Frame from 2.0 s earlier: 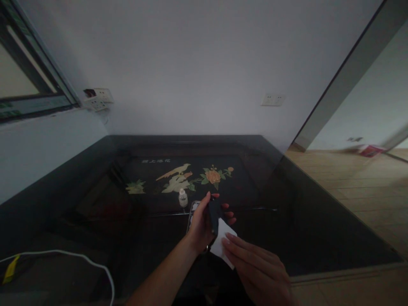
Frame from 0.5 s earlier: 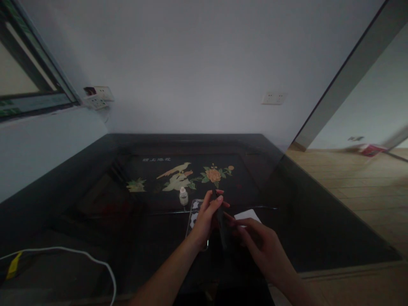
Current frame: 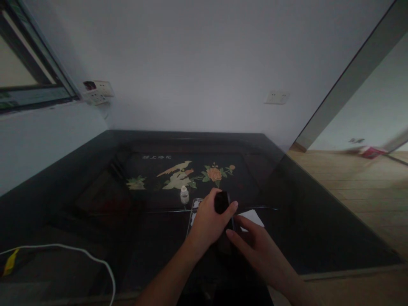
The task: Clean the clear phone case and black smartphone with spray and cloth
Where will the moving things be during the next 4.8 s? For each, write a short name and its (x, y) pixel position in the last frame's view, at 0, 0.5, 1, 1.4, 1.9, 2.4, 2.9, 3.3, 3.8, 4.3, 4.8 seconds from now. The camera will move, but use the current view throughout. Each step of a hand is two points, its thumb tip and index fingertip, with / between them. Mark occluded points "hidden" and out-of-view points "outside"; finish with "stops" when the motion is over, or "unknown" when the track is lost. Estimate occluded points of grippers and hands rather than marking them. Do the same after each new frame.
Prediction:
black smartphone: (224, 223) (228, 220) (226, 210) (227, 209) (225, 213) (222, 214) (220, 210) (226, 221) (228, 226) (222, 223) (224, 211)
clear patterned phone case: (195, 217) (195, 217) (201, 223) (216, 220) (214, 211) (211, 215) (219, 218) (226, 221) (227, 226) (222, 223) (225, 211)
left hand: (235, 204)/(227, 199) (224, 202)/(217, 202) (199, 214)/(194, 216) (213, 206)/(206, 211) (215, 203)/(211, 200) (213, 200)/(212, 203) (210, 197)/(208, 202) (217, 202)/(216, 207) (220, 206)/(218, 212) (215, 200)/(215, 207) (226, 229)/(219, 226)
right hand: (228, 231)/(223, 219) (233, 221)/(227, 216) (231, 208)/(225, 205) (231, 209)/(225, 205) (229, 213)/(222, 208) (226, 215)/(219, 209) (230, 207)/(227, 202) (235, 199)/(228, 199) (230, 202)/(224, 205) (229, 203)/(221, 207) (227, 210)/(220, 207)

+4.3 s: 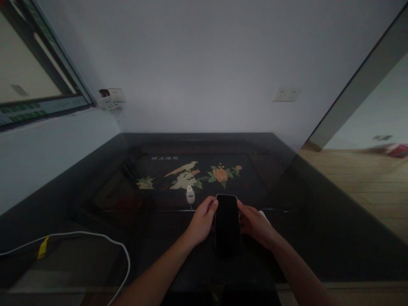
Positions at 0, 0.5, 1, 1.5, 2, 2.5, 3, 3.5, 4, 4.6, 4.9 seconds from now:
black smartphone: (227, 224) (230, 212) (229, 213) (227, 210) (227, 212) (225, 217) (221, 220) stops
clear patterned phone case: (227, 224) (230, 212) (230, 213) (227, 210) (227, 212) (225, 217) (221, 220) stops
left hand: (220, 201)/(220, 207) (231, 230)/(224, 226) (230, 235)/(227, 229) (226, 212)/(226, 217) (219, 204)/(222, 225) (212, 200)/(214, 200) (217, 206)/(213, 202) (217, 208)/(213, 201) (215, 209)/(213, 202) (216, 210)/(214, 202) (216, 210)/(210, 200)
right hand: (235, 204)/(226, 208) (232, 210)/(226, 208) (231, 210)/(226, 207) (234, 222)/(226, 203) (234, 233)/(225, 205) (233, 237)/(222, 208) (229, 219)/(226, 199) (227, 216)/(225, 200) (232, 215)/(225, 201) stops

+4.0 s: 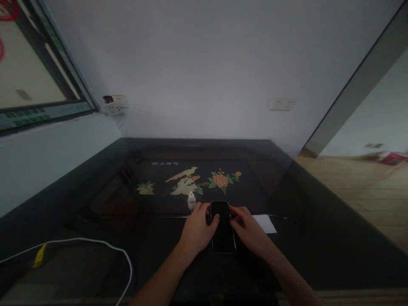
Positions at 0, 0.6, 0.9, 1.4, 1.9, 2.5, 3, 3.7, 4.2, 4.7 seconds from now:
left hand: (216, 215)/(214, 208) (217, 216)/(214, 208) (217, 217)/(211, 206) (214, 213)/(213, 211) (219, 213)/(212, 208) (230, 216)/(215, 208) (230, 215)/(215, 207) (230, 215)/(216, 207) (229, 215)/(213, 206) (215, 200)/(213, 205)
right hand: (232, 221)/(226, 207) (232, 222)/(225, 208) (232, 223)/(226, 209) (245, 182)/(240, 185) (246, 185)/(240, 189) (240, 188)/(234, 195) (230, 195)/(226, 203) stops

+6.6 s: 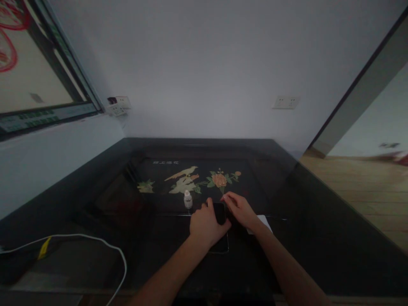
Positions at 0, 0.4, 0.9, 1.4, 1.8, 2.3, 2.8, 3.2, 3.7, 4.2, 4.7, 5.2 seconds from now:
black smartphone: (218, 227) (215, 223) (218, 222) (219, 221) (221, 218) (220, 216) (221, 217) (221, 218) (223, 217) (224, 216) (227, 212) (223, 206)
clear patterned phone case: (218, 227) (215, 223) (218, 222) (219, 221) (221, 218) (220, 216) (221, 217) (221, 218) (223, 217) (224, 216) (227, 212) (222, 206)
left hand: (227, 219)/(212, 206) (223, 215)/(209, 200) (222, 216)/(210, 196) (224, 209)/(211, 195) (210, 197)/(214, 207) (207, 196)/(212, 205) (206, 196)/(211, 201) (205, 196)/(210, 204) (205, 195)/(211, 204) (207, 195)/(210, 203) (209, 195)/(215, 202) (211, 196)/(213, 208)
right hand: (224, 196)/(222, 203) (222, 198)/(221, 204) (217, 209)/(216, 215) (220, 207)/(221, 214) (221, 205)/(221, 210) (219, 208)/(218, 210) (221, 207)/(220, 214) (221, 209)/(220, 215) (223, 208)/(220, 213) (223, 204)/(221, 208) (228, 199)/(222, 204) (217, 207)/(225, 190)

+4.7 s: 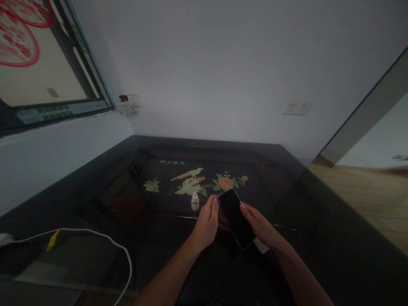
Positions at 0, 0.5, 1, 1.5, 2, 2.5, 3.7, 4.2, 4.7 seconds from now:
black smartphone: (237, 218) (233, 211) (232, 213) (236, 221) (236, 223) (236, 224) (239, 226) (240, 227) (246, 233)
clear patterned phone case: (237, 218) (232, 211) (230, 211) (230, 216) (230, 216) (236, 224) (238, 227) (228, 228) (219, 230)
left hand: (219, 199)/(224, 206) (221, 200)/(222, 212) (226, 205)/(223, 217) (231, 211)/(227, 222) (241, 219)/(231, 198) (243, 226)/(239, 201) (248, 232)/(244, 213) (252, 232)/(247, 208) (220, 196)/(231, 200)
right hand: (238, 204)/(230, 209) (227, 212)/(234, 195) (229, 211)/(233, 198) (227, 209)/(226, 216) (235, 210)/(241, 226) (237, 219)/(233, 220) (243, 220)/(233, 220) (243, 213)/(238, 218) (254, 206)/(250, 213)

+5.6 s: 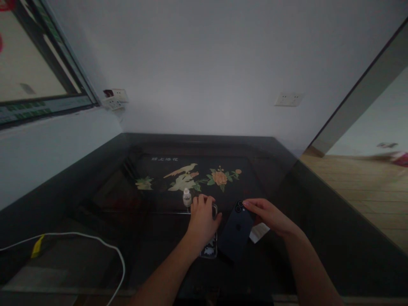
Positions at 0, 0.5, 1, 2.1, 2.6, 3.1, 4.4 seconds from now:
black smartphone: (236, 231) (232, 234) (229, 231) (221, 222) (226, 230) stops
left hand: (218, 213)/(216, 203) (229, 204)/(231, 203) (236, 221)/(240, 222) (234, 220)/(220, 197) (231, 215)/(224, 204) (225, 212)/(221, 203) (236, 267)/(227, 247)
right hand: (243, 203)/(239, 212) (241, 205)/(238, 214) (243, 205)/(237, 209) (238, 213)/(232, 211) (229, 210)/(228, 205) (231, 211)/(229, 204) (237, 208)/(228, 207)

